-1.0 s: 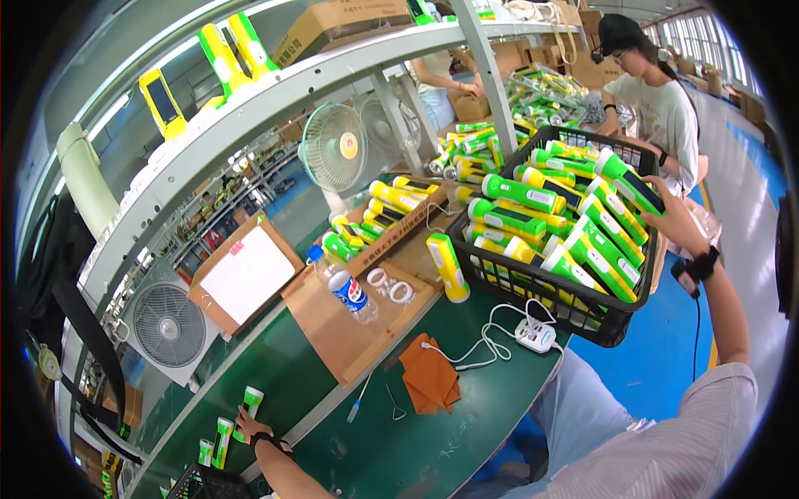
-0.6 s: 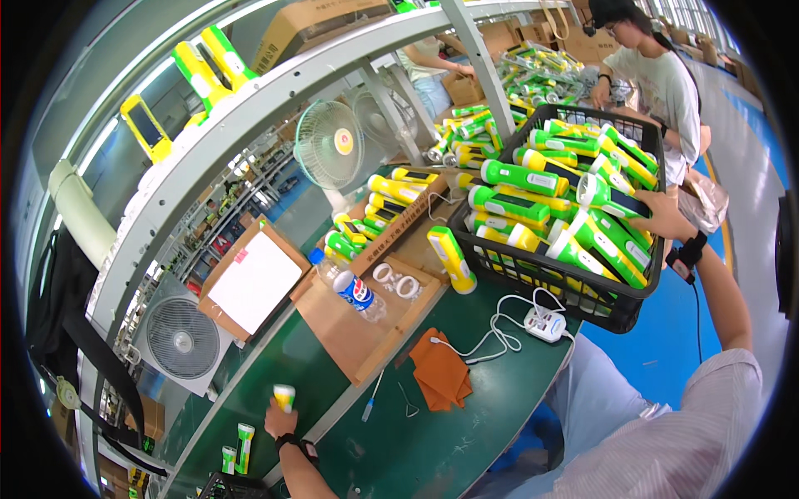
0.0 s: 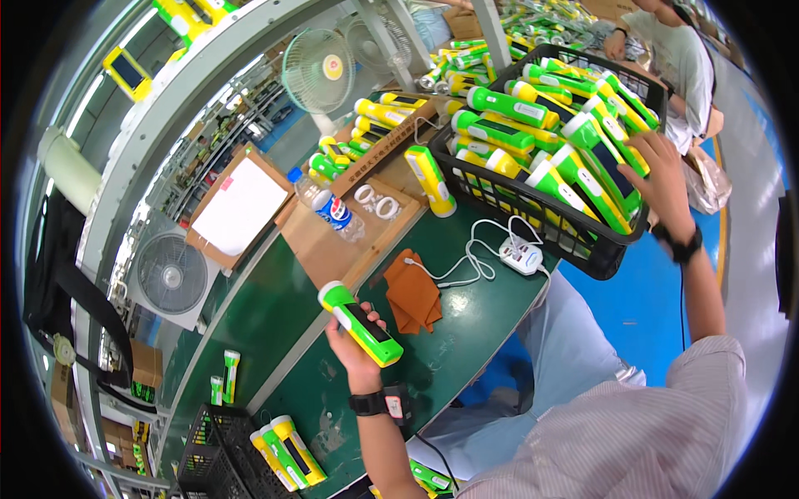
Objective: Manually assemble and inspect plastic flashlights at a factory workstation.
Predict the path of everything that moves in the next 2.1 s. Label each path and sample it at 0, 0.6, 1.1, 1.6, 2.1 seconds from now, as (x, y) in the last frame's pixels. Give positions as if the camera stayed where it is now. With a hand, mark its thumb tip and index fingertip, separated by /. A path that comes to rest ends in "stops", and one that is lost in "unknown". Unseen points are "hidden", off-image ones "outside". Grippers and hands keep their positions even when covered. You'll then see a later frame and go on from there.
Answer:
green and yellow flashlight: (361, 324) (381, 332) stops
left hand: (336, 313)/(354, 302) (365, 314)/(370, 310) (362, 311)/(374, 308) (355, 312)/(358, 306) (362, 314)/(362, 307)
right hand: (624, 169)/(634, 146) (397, 351)/(384, 333) (412, 365)/(394, 339) (447, 367)/(433, 353) (406, 331)/(418, 316)

